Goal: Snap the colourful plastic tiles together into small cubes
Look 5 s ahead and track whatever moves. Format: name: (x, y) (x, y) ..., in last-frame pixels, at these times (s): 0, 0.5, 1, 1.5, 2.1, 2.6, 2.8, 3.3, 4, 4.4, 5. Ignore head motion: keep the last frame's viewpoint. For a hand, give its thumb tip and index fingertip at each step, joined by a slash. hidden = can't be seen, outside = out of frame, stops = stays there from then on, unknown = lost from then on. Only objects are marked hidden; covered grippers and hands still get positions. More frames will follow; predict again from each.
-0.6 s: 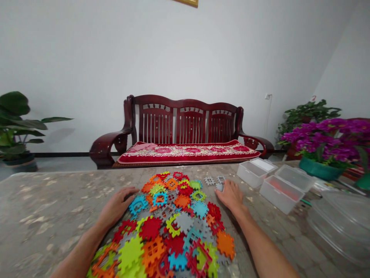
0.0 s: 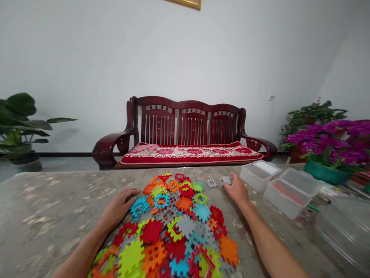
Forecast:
solid grey plastic tile: (186, 225) (186, 225) (186, 225) (186, 226) (218, 191) (220, 193) (221, 193) (229, 179) (223, 179) stops
right hand: (226, 182)/(230, 174) (223, 183)/(230, 173) (211, 184)/(209, 180) (188, 242)/(175, 217) (222, 199)/(212, 186) (225, 200)/(222, 188) (230, 199)/(224, 189) (233, 184)/(235, 173) (224, 182)/(232, 172) (223, 182)/(230, 172) (219, 190)/(217, 186)

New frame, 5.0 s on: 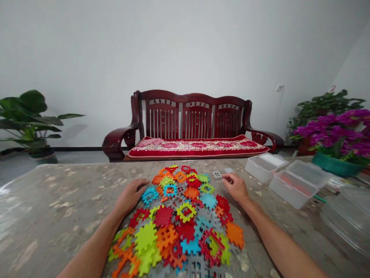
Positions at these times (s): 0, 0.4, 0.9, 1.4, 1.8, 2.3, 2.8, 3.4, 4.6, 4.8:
grey lattice plastic tile: (210, 217) (210, 217) (211, 216) (224, 188) (234, 183) (233, 183) (234, 182) (229, 170) stops
right hand: (224, 180)/(222, 178) (219, 217)/(216, 214) (214, 216)/(216, 218) (230, 185)/(235, 189) (241, 185)/(238, 182) (239, 187)/(234, 177) (236, 185)/(238, 175) (230, 171)/(235, 163) (221, 231)/(212, 216) (220, 230)/(213, 217)

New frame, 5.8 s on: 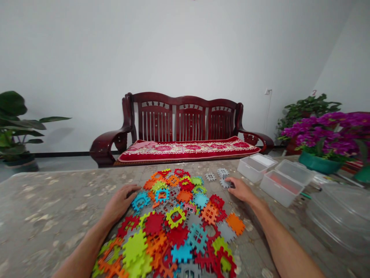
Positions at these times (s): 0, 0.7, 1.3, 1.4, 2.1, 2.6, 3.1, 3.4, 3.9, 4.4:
solid grey plastic tile: (225, 183) (227, 185) (224, 169) (223, 170) (221, 173) (221, 172) (224, 172) stops
solid grey plastic tile: (226, 231) (226, 231) (226, 231) (226, 231) (226, 231) (226, 231) (226, 231) (226, 232) (223, 226) (232, 194)
right hand: (231, 190)/(224, 182) (230, 189)/(226, 181) (223, 170)/(228, 167) (222, 170)/(228, 168) (227, 179)/(216, 165) (226, 180)/(216, 166) (227, 193)/(220, 187) (232, 240)/(222, 224) (230, 234)/(220, 229) (230, 187)/(226, 187)

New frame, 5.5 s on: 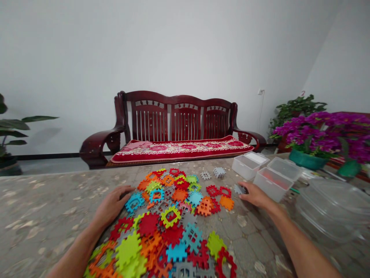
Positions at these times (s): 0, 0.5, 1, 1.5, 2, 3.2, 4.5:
solid grey plastic tile: (239, 189) (237, 185) (221, 167) (218, 172) stops
right hand: (241, 196)/(236, 184) (238, 188)/(238, 179) (221, 167)/(226, 161) (224, 173)/(218, 159) (223, 176)/(210, 164) (216, 175)/(220, 162) (218, 177)/(223, 163)

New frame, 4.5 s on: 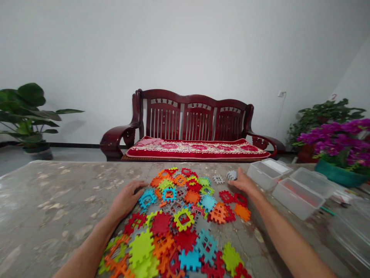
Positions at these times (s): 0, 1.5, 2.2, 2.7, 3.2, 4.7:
grey lattice plastic tile: hidden (202, 225) (202, 225) (202, 225) (200, 227) (219, 188)
right hand: (231, 182)/(237, 167) (218, 195)/(213, 189) (224, 193)/(220, 192) (213, 205)/(206, 201) (205, 226)/(210, 229) (218, 182)/(221, 177)

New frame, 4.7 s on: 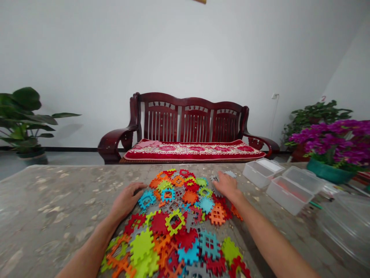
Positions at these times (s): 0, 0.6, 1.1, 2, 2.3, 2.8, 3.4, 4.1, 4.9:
grey lattice plastic tile: (216, 188) (219, 190) (219, 190) (218, 189) (218, 189) (219, 178) (215, 180) (217, 180) (219, 181)
right hand: (215, 181)/(217, 177) (231, 176)/(233, 166) (235, 175)/(236, 166) (217, 194)/(222, 186) (222, 194)/(222, 185) (221, 183)/(221, 173) (223, 186)/(209, 174) (225, 183)/(218, 177) (225, 195)/(218, 192)

